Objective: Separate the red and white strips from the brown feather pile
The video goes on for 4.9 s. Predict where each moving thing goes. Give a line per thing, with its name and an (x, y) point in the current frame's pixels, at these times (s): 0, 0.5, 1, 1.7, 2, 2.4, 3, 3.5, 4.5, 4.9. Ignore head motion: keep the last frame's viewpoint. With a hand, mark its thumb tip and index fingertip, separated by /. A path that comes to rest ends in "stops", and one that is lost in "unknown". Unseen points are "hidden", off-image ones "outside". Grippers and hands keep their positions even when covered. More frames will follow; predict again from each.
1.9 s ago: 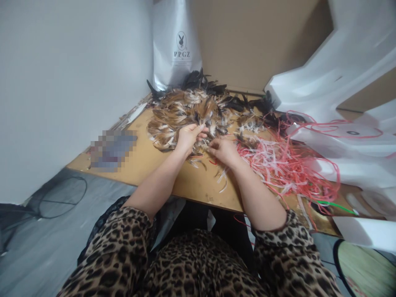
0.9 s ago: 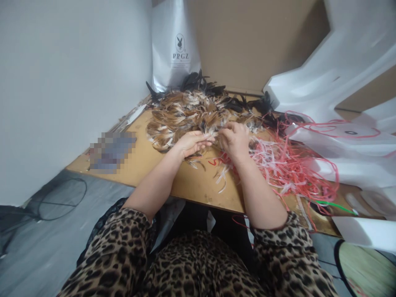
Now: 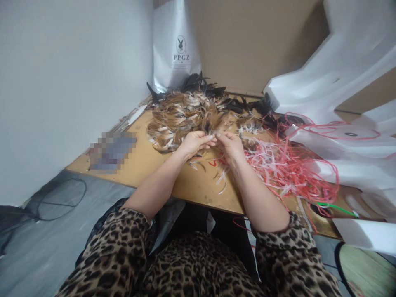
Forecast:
bunch of brown feathers: (212, 127) (212, 128) (213, 127) (208, 119) (208, 119) (208, 118) (212, 130) (211, 128) stops
left hand: (214, 137)/(213, 139) (214, 138)/(213, 141) (216, 140)/(215, 144) (207, 128)/(205, 133) (208, 129)/(206, 134) (205, 129)/(205, 130) (215, 142)/(216, 143) (212, 139)/(213, 141) stops
right hand: (217, 133)/(218, 137) (216, 135)/(217, 137) (214, 136)/(217, 142) (213, 146)/(212, 146) (208, 149)/(205, 149) (218, 134)/(220, 136) (224, 129)/(227, 132) (218, 133)/(218, 134) (219, 131)/(224, 134) (214, 136)/(216, 136)

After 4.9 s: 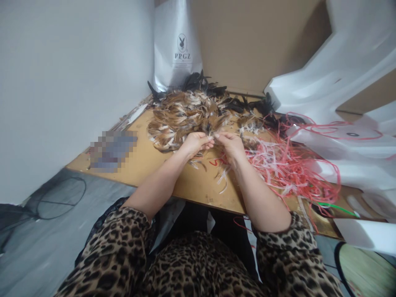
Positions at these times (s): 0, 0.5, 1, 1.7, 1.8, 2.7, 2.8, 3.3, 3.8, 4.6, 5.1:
bunch of brown feathers: (212, 126) (213, 127) (215, 127) (210, 119) (210, 119) (211, 120) (211, 121) (210, 124) (211, 126) (209, 122) (208, 121)
left hand: (214, 138)/(212, 141) (216, 140)/(214, 143) (218, 143)/(217, 146) (208, 129)/(208, 132) (209, 129)/(208, 133) (209, 133)/(203, 137) (209, 133)/(205, 137) (211, 135)/(211, 136) (212, 135)/(213, 137) (211, 133)/(209, 137) (209, 130)/(208, 134)
right hand: (215, 135)/(217, 135) (214, 136)/(215, 138) (214, 137)/(217, 142) (220, 145)/(220, 147) (218, 149)/(219, 150) (231, 134)/(232, 133) (231, 135)/(231, 134) (224, 132)/(220, 131) (219, 132)/(223, 136) (216, 143)/(215, 143) (203, 165)/(204, 163)

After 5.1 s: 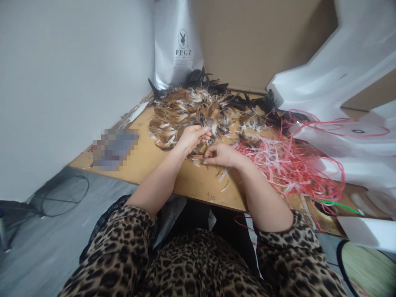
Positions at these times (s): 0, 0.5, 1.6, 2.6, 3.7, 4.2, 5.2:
bunch of brown feathers: (210, 118) (212, 121) (213, 122) (215, 123) (215, 121) (216, 123) (219, 128)
left hand: (210, 128)/(209, 132) (210, 131)/(211, 132) (216, 133)/(217, 135) (219, 136)/(218, 141) (214, 131)/(214, 134) (217, 134)/(218, 137) (218, 141)/(218, 143)
right hand: (205, 163)/(206, 161) (223, 136)/(219, 136) (221, 129)/(225, 135) (218, 132)/(221, 136) (225, 161)/(231, 161) (228, 148)/(229, 148) (246, 129)/(248, 130)

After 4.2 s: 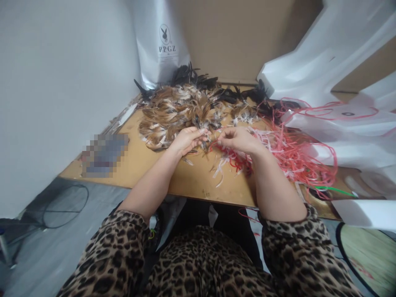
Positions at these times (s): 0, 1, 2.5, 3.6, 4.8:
right hand: (218, 143)/(220, 144) (233, 123)/(236, 123) (215, 133)/(219, 133) (212, 134)/(213, 134) (218, 127)/(219, 129)

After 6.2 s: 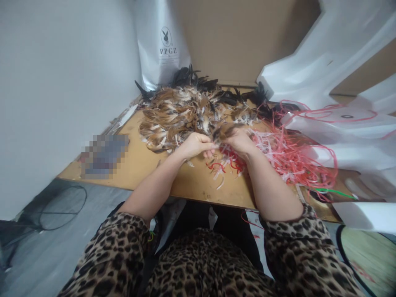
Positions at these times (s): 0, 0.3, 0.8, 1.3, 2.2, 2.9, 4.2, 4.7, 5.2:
bunch of brown feathers: (223, 133) (207, 126) (214, 141) (210, 129) (225, 148) (211, 131) stops
left hand: (219, 147)/(214, 152) (209, 133)/(208, 137) (215, 154)/(211, 159) (213, 136)/(209, 142) (214, 156)/(210, 159) (212, 142)/(213, 143) (213, 140)/(211, 141) stops
right hand: (217, 140)/(217, 139) (213, 138)/(212, 138) (213, 145)/(215, 146) (213, 137)/(215, 139) (218, 148)/(215, 146) (215, 134)/(220, 135) (212, 140)/(215, 141) (210, 140)/(214, 144) (216, 137)/(215, 136)

